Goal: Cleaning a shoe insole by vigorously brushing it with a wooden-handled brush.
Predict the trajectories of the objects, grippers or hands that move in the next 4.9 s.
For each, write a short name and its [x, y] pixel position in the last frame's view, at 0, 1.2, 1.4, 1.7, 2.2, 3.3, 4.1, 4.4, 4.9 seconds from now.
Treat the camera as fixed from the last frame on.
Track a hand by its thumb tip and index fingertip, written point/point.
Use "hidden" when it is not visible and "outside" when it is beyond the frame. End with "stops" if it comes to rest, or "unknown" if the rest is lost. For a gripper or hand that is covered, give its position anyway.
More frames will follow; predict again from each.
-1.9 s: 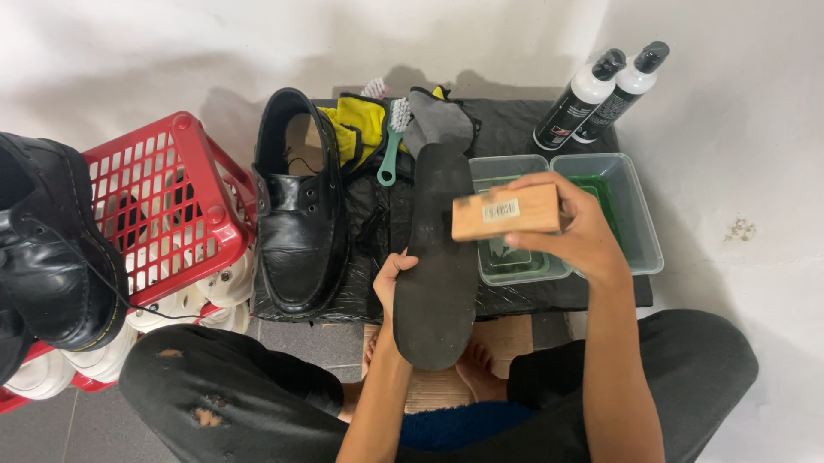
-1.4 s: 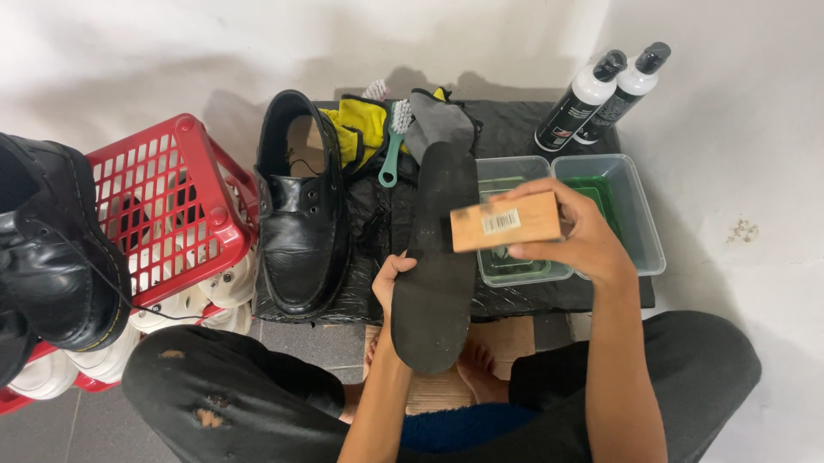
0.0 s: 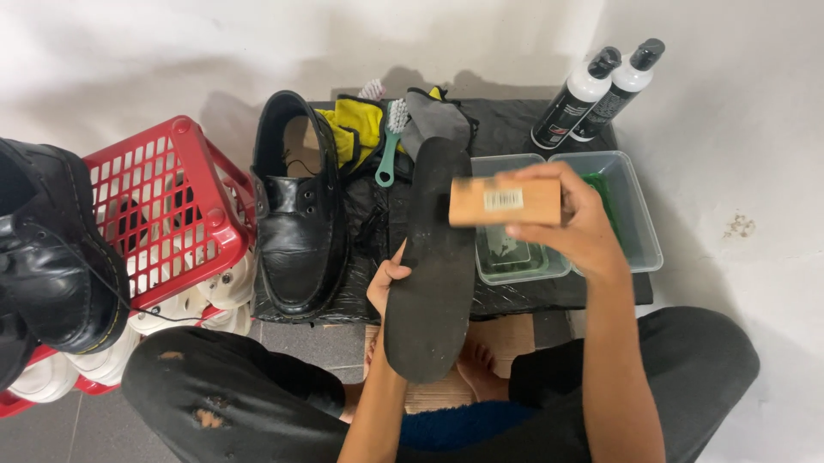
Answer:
black shoe insole: [431, 260] [440, 265] [447, 269] [448, 270] [447, 269] [437, 263] [440, 258] [446, 266] [450, 266]
wooden brush with barcode: [505, 202] [492, 176] [487, 178] [484, 179] [477, 196] [463, 206] [474, 192] [495, 164] [486, 175]
left hand: [411, 267]/[431, 239] [427, 262]/[436, 226] [427, 272]/[459, 212] [430, 271]/[468, 210] [429, 271]/[471, 215] [430, 268]/[472, 232] [436, 266]/[481, 235] [422, 270]/[466, 247] [442, 267]/[498, 248]
right hand: [506, 231]/[522, 175] [486, 195]/[514, 159] [485, 192]/[513, 158] [484, 200]/[511, 159] [472, 226]/[493, 171] [465, 239]/[478, 181] [472, 217]/[498, 163] [485, 189]/[522, 147] [481, 200]/[511, 154]

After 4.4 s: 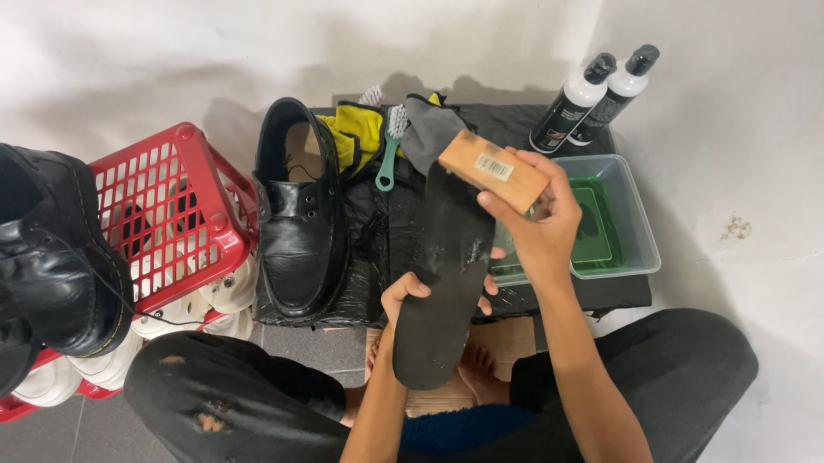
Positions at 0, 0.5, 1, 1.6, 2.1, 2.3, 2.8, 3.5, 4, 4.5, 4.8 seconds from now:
wooden brush with barcode: [493, 171] [484, 182] [484, 187] [486, 188] [476, 188] [460, 217] [465, 215] [488, 177] [492, 171] [495, 176] [489, 177]
left hand: [422, 277]/[465, 254] [442, 273]/[497, 254] [437, 271]/[499, 261] [434, 276]/[504, 271] [431, 280]/[501, 271] [431, 281]/[501, 273] [431, 280]/[498, 272] [435, 280]/[500, 270] [435, 287]/[498, 276] stops
right hand: [483, 196]/[519, 155] [479, 207]/[509, 162] [483, 201]/[507, 165] [486, 213]/[510, 166] [468, 224]/[493, 167] [463, 247]/[478, 188] [466, 247]/[479, 188] [478, 206]/[512, 158] [483, 203]/[518, 157] [490, 203]/[522, 156] [484, 211]/[513, 163]

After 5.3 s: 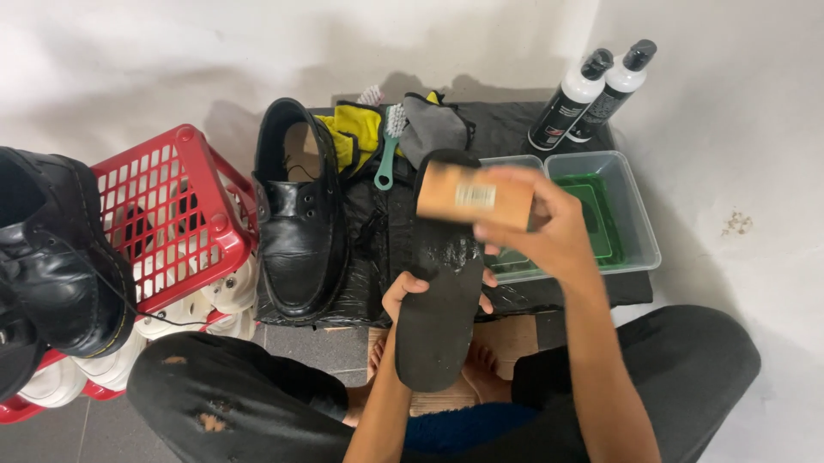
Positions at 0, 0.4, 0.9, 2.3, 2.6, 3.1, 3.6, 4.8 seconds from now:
black shoe insole: [443, 271] [444, 275] [433, 276] [436, 278] [448, 269] [469, 264] [448, 272] [431, 294]
wooden brush with barcode: [475, 197] [469, 200] [488, 177] [471, 217] [483, 203] [512, 189] [477, 216] [451, 229]
left hand: [426, 275]/[496, 265] [427, 278]/[494, 266] [419, 278]/[481, 253] [409, 263]/[483, 267] [426, 251]/[493, 251] [444, 247]/[511, 246] [431, 272]/[494, 269] [415, 291]/[485, 283]
right hand: [475, 245]/[488, 182] [472, 241]/[485, 180] [475, 204]/[508, 160] [475, 247]/[489, 192] [490, 244]/[503, 187] [512, 218]/[523, 168] [480, 247]/[483, 186] [456, 255]/[449, 198]

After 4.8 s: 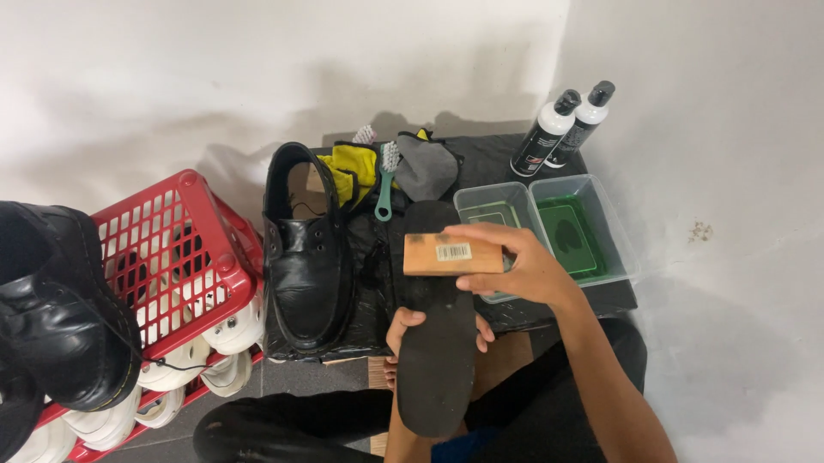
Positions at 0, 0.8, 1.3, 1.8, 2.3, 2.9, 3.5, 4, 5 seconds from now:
black shoe insole: [438, 316] [447, 332] [435, 332] [421, 323] [420, 328] [418, 335] [430, 330] [437, 335] [420, 310]
wooden brush with barcode: [453, 255] [474, 234] [484, 241] [478, 243] [477, 247] [474, 258] [489, 268] [488, 264] [486, 232]
left hand: [423, 315]/[486, 302] [431, 330]/[499, 308] [424, 337]/[484, 308] [409, 336]/[465, 304] [401, 330]/[470, 306] [397, 338]/[470, 319] [415, 330]/[490, 313] [420, 335]/[487, 314] [407, 324]/[495, 288]
right hand: [460, 278]/[449, 226] [476, 266]/[474, 212] [490, 265]/[480, 220] [484, 276]/[473, 226] [486, 271]/[470, 221] [482, 279]/[466, 228] [497, 293]/[482, 243] [496, 294]/[482, 241] [495, 262]/[488, 206]

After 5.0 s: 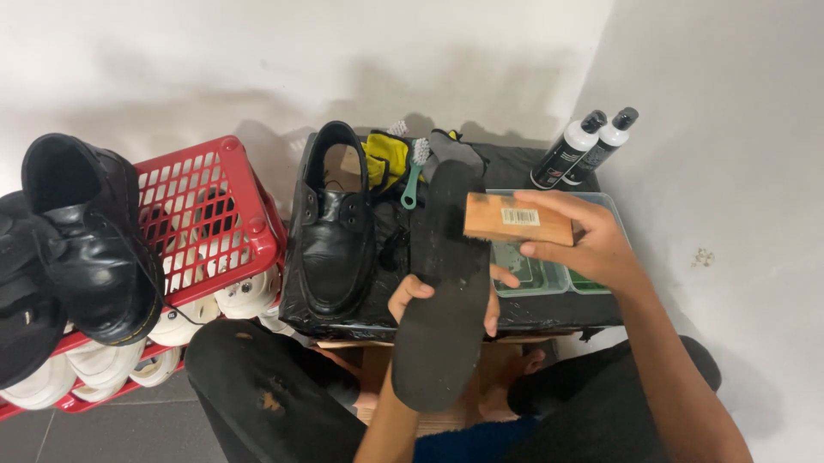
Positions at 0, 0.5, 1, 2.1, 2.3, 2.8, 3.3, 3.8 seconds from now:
black shoe insole: [445, 286] [441, 239] [421, 242] [440, 269] [446, 267] [468, 258] [474, 257] [462, 266]
wooden brush with barcode: [518, 220] [517, 171] [481, 176] [505, 216] [513, 217] [532, 219] [544, 221] [520, 206]
left hand: [433, 296]/[517, 275] [426, 237]/[502, 214] [411, 248]/[479, 228] [435, 266]/[496, 251] [444, 269]/[499, 261] [463, 248]/[526, 243] [467, 243]/[530, 247] [451, 268]/[512, 248]
right hand: [522, 249]/[523, 196] [523, 206]/[520, 151] [486, 206]/[482, 157] [499, 244]/[508, 190] [505, 246]/[515, 193] [533, 249]/[538, 200] [543, 250]/[543, 202] [523, 236]/[519, 189]

